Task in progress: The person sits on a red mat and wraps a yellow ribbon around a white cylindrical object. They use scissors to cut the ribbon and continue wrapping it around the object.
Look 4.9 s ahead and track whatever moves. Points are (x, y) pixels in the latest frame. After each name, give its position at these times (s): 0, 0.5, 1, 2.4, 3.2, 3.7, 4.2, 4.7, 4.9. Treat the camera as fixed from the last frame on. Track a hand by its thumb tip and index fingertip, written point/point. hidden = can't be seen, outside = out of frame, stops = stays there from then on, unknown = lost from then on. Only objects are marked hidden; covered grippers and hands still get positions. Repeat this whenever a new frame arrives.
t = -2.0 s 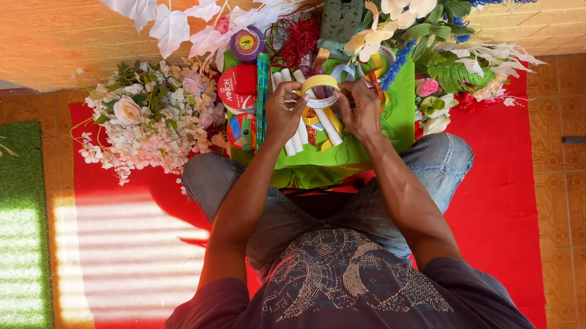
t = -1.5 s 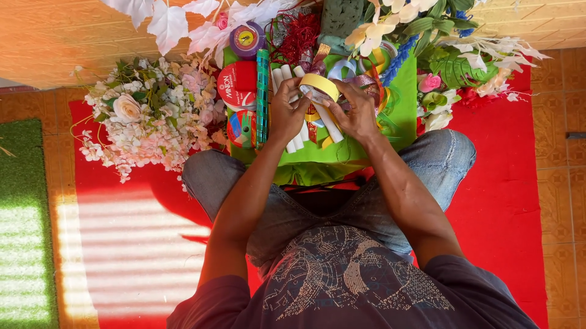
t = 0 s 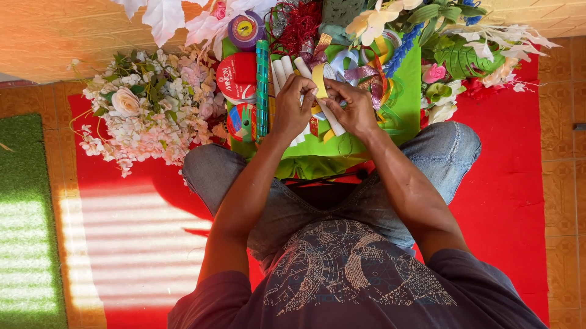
left hand: (313, 87)/(313, 88) (306, 85)/(307, 76) (320, 93)/(315, 75) (322, 93)/(318, 75) (326, 95)/(324, 79) (325, 94)/(324, 79) (319, 92)/(317, 75) (328, 96)/(327, 82) (328, 98)/(328, 83)
right hand: (322, 99)/(325, 79) (323, 93)/(326, 72) (333, 86)/(331, 75) (333, 88)/(333, 74) (336, 85)/(332, 82) (341, 87)/(339, 88) (345, 81)/(345, 72) (332, 88)/(335, 84) (334, 87)/(335, 87)

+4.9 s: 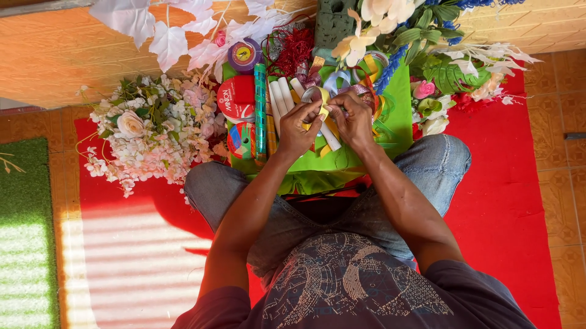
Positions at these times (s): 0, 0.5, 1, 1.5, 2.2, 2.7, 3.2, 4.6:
yellow ribbon: (322, 101) (322, 105) (321, 106) (319, 114) (303, 103) (298, 103) (301, 101) (308, 95)
small black scissors: hidden hidden hidden hidden hidden hidden (346, 107) (319, 105)
left hand: (322, 114)/(322, 101) (321, 114)/(321, 100) (319, 115)/(320, 100) (318, 113)/(321, 102) (298, 103)/(298, 93) (293, 100)/(294, 94) (295, 102)/(295, 93) (299, 105)/(299, 94)
right hand: (327, 104)/(329, 104) (327, 106)/(329, 108) (327, 109)/(327, 112) (328, 106)/(327, 110) (338, 101)/(336, 98) (357, 101)/(352, 98) (349, 117)/(353, 112) (329, 110)/(326, 111)

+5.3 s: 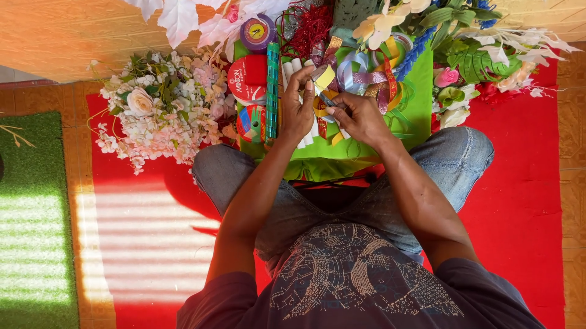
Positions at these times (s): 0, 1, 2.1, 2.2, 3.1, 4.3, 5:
yellow ribbon: (323, 79) (321, 83) (315, 80) (316, 81) (330, 87) (331, 91) (328, 87)
small black scissors: (327, 101) (327, 103) (353, 92) (352, 93) hidden hidden (359, 108)
left hand: (308, 84)/(314, 67) (307, 84)/(306, 80) (303, 80)/(304, 77) (304, 82)/(306, 80) (323, 89)/(323, 89) (320, 90)/(324, 91) (319, 89)/(319, 88)
right hand: (330, 109)/(332, 110) (329, 112)/(331, 111) (357, 100)/(359, 94) (354, 102)/(356, 97) (335, 95)/(333, 95) (341, 93)/(338, 95) (434, 55)/(440, 67)

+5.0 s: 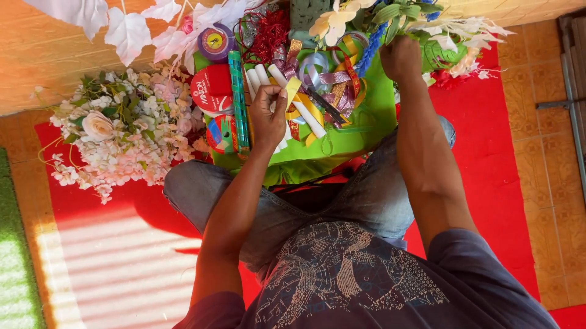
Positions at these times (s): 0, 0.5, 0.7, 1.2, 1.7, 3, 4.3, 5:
left hand: (284, 92)/(283, 91) (284, 92)/(282, 90) (284, 92)/(283, 90) (284, 92)/(282, 90) (284, 94)/(281, 88) (292, 93)/(290, 88) (292, 94)/(283, 79) (289, 98)/(283, 80)
right hand: (388, 49)/(395, 59) (388, 49)/(383, 58) (380, 55)/(384, 62) (386, 37)/(381, 40) (379, 58)/(376, 60) (304, 90)/(301, 89) (293, 97)/(289, 90) (293, 97)/(290, 94)

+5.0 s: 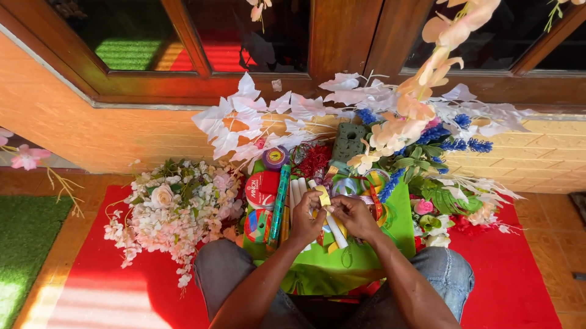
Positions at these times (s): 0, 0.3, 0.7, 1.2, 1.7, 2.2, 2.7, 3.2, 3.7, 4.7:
small black scissors: (349, 219) (349, 219) (349, 219) (349, 219) (349, 219) (349, 219) (349, 219) (349, 219) (345, 213) (336, 206)
left hand: (324, 208)/(322, 194) (326, 209)/(320, 191) (323, 209)/(319, 190) (319, 202)/(313, 183) (322, 207)/(315, 183) (326, 215)/(324, 191) (329, 217)/(330, 192) (319, 212)/(320, 188) (316, 203)/(313, 184) (314, 202)/(314, 187)
right hand: (327, 208)/(325, 205) (331, 205)/(328, 203) (334, 202)/(331, 200) (333, 203)/(333, 201) (341, 204)/(339, 199) (338, 203)/(341, 190) (341, 200)/(340, 201) (352, 196)/(352, 194) (350, 222)/(355, 215) (345, 215)/(336, 207)

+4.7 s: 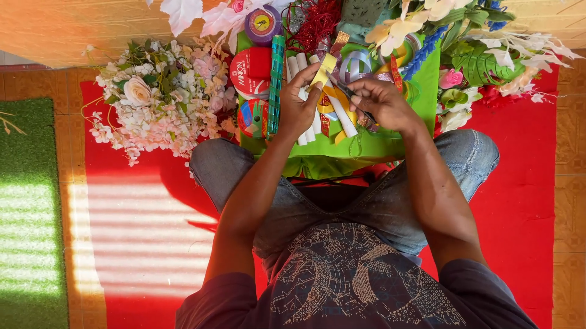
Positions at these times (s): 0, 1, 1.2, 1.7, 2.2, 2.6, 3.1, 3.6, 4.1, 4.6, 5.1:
yellow ribbon: (323, 71) (321, 73) (321, 74) (320, 72) (317, 73) (309, 69) (313, 71) (334, 84) (328, 83) (332, 80) (333, 80)
small black scissors: (346, 91) (330, 96) (330, 96) (329, 94) (330, 92) (344, 77) (353, 81) (359, 72) (341, 86) (345, 119) (345, 119)
left hand: (318, 86)/(317, 65) (313, 81)/(313, 69) (311, 80)/(308, 67) (311, 79)/(306, 65) (312, 78)/(306, 64) (303, 73)/(296, 61) (310, 77)/(308, 67) (335, 102)/(341, 95) (332, 89)/(333, 84) (334, 93)/(331, 93) (339, 98)/(337, 95)
right hand: (357, 100)/(346, 91) (337, 112)/(326, 83) (332, 108)/(320, 77) (332, 106)/(324, 79) (337, 104)/(330, 76) (350, 93)/(346, 66) (358, 93)/(355, 79) (364, 83)/(363, 72) (343, 94)/(340, 84) (345, 89)/(343, 81) (343, 86)/(343, 83)

